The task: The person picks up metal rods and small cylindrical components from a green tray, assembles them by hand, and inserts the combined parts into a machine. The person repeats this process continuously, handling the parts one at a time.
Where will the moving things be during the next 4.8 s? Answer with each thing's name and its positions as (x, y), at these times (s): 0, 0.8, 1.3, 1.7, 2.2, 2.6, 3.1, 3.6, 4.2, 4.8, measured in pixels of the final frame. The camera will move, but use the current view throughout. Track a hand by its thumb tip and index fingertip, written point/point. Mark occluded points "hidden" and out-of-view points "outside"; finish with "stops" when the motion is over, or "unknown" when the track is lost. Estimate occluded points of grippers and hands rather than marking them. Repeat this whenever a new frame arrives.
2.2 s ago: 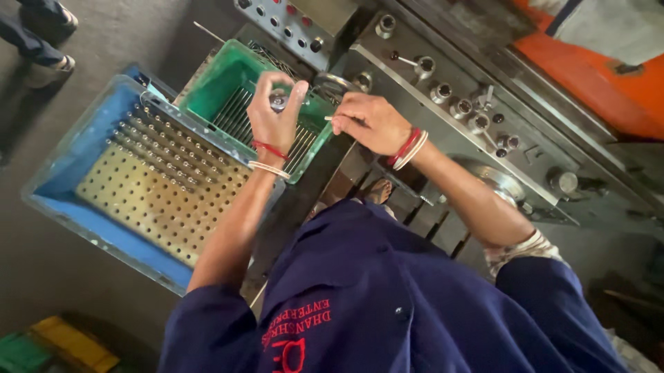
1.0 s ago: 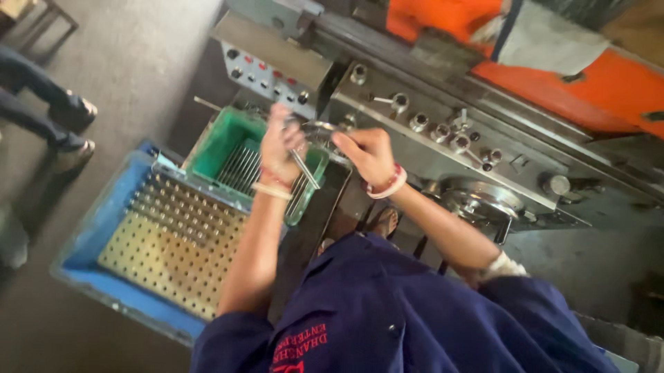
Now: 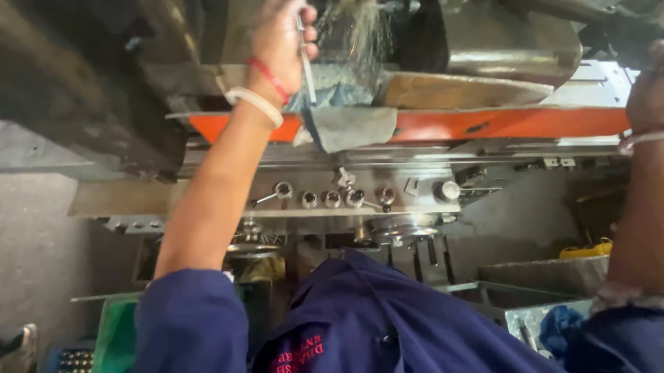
steel rod: (306, 62) (354, 47) (368, 43) (362, 43) (357, 37) (356, 40) (361, 46) (350, 29) (336, 6) outside
steel rod: hidden outside (352, 3) (350, 4) outside outside (350, 4) (342, 12) (332, 20) (340, 11)
small metal clamp collar: (300, 19) hidden hidden hidden hidden hidden hidden hidden (313, 5) (315, 2)
small metal clamp collar: hidden hidden (314, 4) (312, 5) outside outside (319, 4) (311, 16) (302, 29) (305, 27)
long tailstock lever: (581, 19) (561, 4) (568, 15) (565, 14) (568, 10) (566, 12) (569, 19) (556, 9) (554, 12) (553, 1)
left hand: outside/(302, 1) (368, 36)/(366, 40) outside/(348, 4) outside/(342, 4) outside outside outside/(333, 1) (331, 14)/(340, 20) (319, 7)/(318, 11) (318, 3)/(321, 3)
right hand: (620, 79)/(629, 73) (625, 39)/(631, 42) (633, 37)/(637, 45) (650, 32)/(640, 47) (641, 33)/(635, 50) (631, 38)/(628, 49) (634, 43)/(632, 50) (618, 36)/(615, 38) (613, 43)/(611, 42) (621, 35)/(624, 23)

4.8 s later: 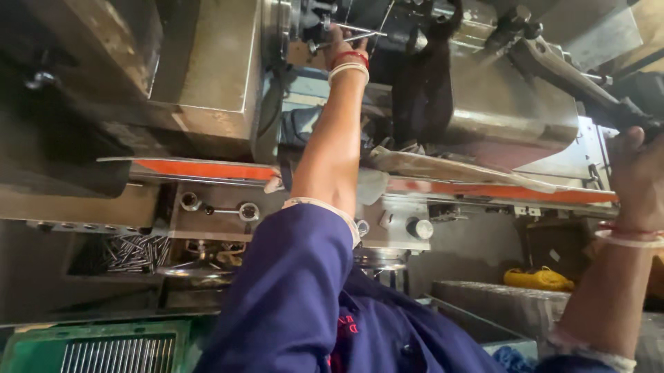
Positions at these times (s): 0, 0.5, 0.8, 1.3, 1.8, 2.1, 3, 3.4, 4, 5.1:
steel rod: (359, 30) (346, 66) (331, 113) hidden hidden hidden hidden hidden hidden hidden
steel rod: (353, 38) (363, 89) (265, 177) (72, 349) outside outside outside hidden hidden hidden
small metal clamp collar: (313, 48) (250, 127) (199, 191) (75, 346) outside outside outside outside outside outside
hex key: hidden hidden hidden hidden (96, 354) outside (137, 367) hidden hidden (178, 365)
control lever with black knob: (224, 211) (238, 207) (247, 204) stops
left hand: (331, 26)/(332, 24) (356, 40)/(363, 44) (167, 182)/(159, 174) (77, 315)/(92, 328) (57, 364)/outside outside outside outside outside (135, 359)/(131, 365)
right hand: (638, 135)/(641, 121) (335, 257)/(327, 242) (241, 230)/(230, 210) (160, 291)/(174, 293) (102, 341)/(127, 350) (103, 369)/(115, 361) (144, 357)/(144, 357) (151, 366)/(149, 359) outside (188, 369)/(195, 367)

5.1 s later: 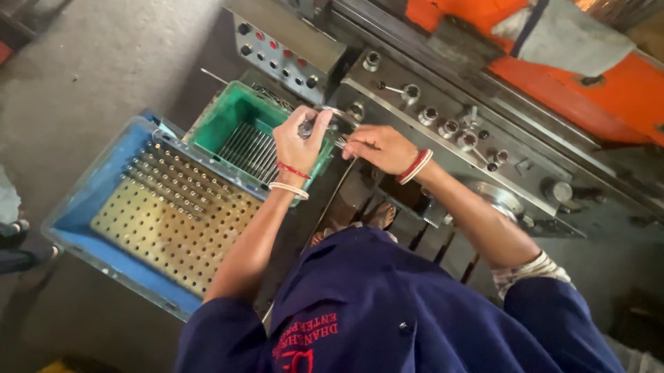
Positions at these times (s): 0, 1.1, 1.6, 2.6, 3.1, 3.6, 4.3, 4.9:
steel rod: (306, 128) (309, 143) (259, 183) outside hidden hidden (608, 37) (629, 12)
small metal clamp collar: (306, 128) (302, 137) (244, 156) hidden hidden hidden hidden hidden
hex key: (341, 143) (330, 159) (462, 214) hidden hidden hidden hidden outside
left hand: (326, 112)/(315, 120) (326, 124)/(323, 141) (234, 143)/(243, 149) outside (654, 6)/(645, 9) (646, 38)/(637, 39) outside outside
right hand: (349, 149)/(349, 154) (329, 163)/(347, 177) (456, 218)/(463, 236) outside outside outside outside outside

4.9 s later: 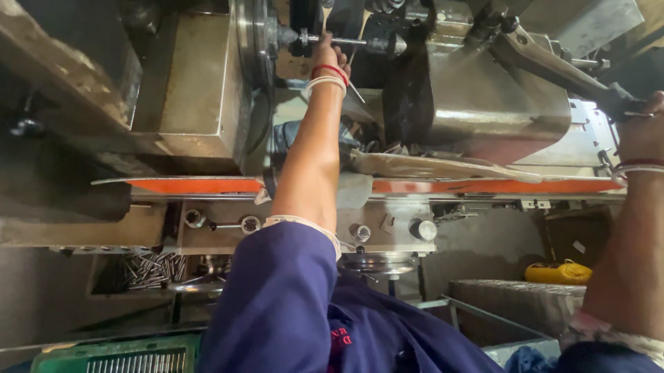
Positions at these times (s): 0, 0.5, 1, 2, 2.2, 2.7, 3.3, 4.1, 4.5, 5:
steel rod: (344, 40) (345, 42) (340, 41) (345, 50) (343, 67) (306, 65) (323, 54) (336, 62) (253, 156) (76, 358)
steel rod: (355, 90) (357, 84) (352, 86) (361, 87) (360, 78) (351, 83) (338, 44) (335, 36) hidden hidden
small metal clamp collar: (304, 37) (306, 38) (304, 37) (312, 41) (304, 62) (295, 67) (293, 64) (296, 71) (208, 154) (19, 333)
small metal clamp collar: hidden hidden hidden hidden hidden (318, 54) (306, 41) (305, 36) hidden hidden
long tailstock lever: (565, 73) (566, 76) (567, 79) (569, 85) (563, 72) (564, 73) (560, 73) (529, 77) hidden hidden
left hand: (326, 32)/(333, 44) (325, 27)/(331, 44) (328, 31)/(331, 37) (316, 33)/(325, 35) (318, 44)/(335, 45) (324, 50)/(332, 58) (308, 41)/(311, 38) (316, 45)/(320, 46) unknown
right hand: (631, 101)/(629, 110) (648, 103)/(631, 116) unknown

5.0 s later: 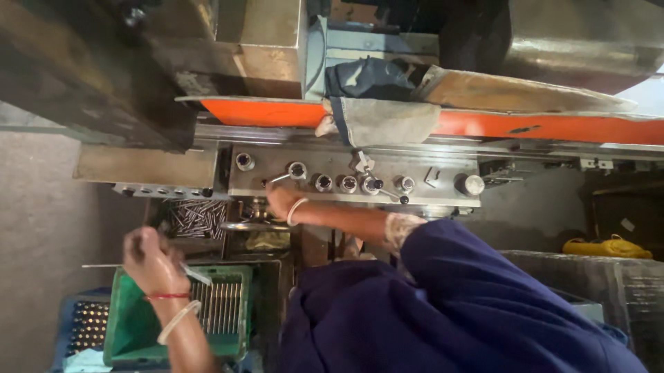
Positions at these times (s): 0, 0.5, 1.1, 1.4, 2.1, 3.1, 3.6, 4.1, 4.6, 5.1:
steel rod: (189, 271) (224, 284) (223, 288) hidden hidden hidden hidden hidden hidden hidden
steel rod: hidden hidden hidden hidden hidden (139, 368) (190, 306) (165, 323) (194, 362) (197, 367)
small metal clamp collar: (138, 247) (198, 246) (196, 241) hidden hidden outside (179, 309) (165, 323) (189, 314) (200, 314)
hex key: hidden (208, 239) hidden hidden (179, 327) (146, 345) (173, 328) (202, 310) (184, 274) (210, 268)
left hand: (150, 226)/(155, 234) (188, 236)/(199, 250) (193, 235)/(199, 249) (137, 269)/(153, 281) outside outside (165, 300)/(174, 299) (171, 298)/(171, 305) (183, 295)/(189, 313) (196, 293)/(198, 312)
right hand: (262, 204)/(271, 204) (212, 235)/(215, 246) (210, 252)/(218, 249) (202, 273)/(213, 271) (191, 320)/(188, 320) (162, 351)/(159, 343) (199, 313)/(206, 303) (206, 313)/(212, 311) (207, 313)/(196, 310) (214, 319)/(215, 310)

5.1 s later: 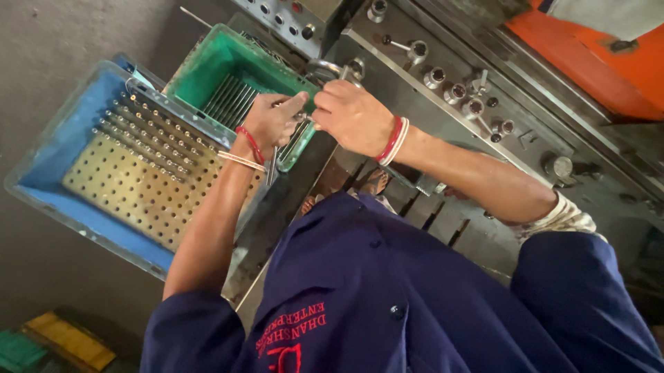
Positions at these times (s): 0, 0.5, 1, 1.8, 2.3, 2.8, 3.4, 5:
steel rod: (272, 164) (289, 76) (225, 117) (266, 75) outside outside outside outside
small metal clamp collar: (297, 118) (291, 76) (279, 53) (264, 23) hidden hidden hidden hidden
hex key: (343, 74) (315, 100) hidden hidden hidden hidden hidden hidden
left hand: (304, 95)/(296, 115) (317, 68)/(309, 91) (262, 123)/(266, 117) (280, 20)/(282, 22) outside outside outside outside
right hand: (317, 129)/(322, 121) (316, 113)/(343, 124) (465, 205)/(471, 220) (493, 230)/(497, 232) outside outside outside outside

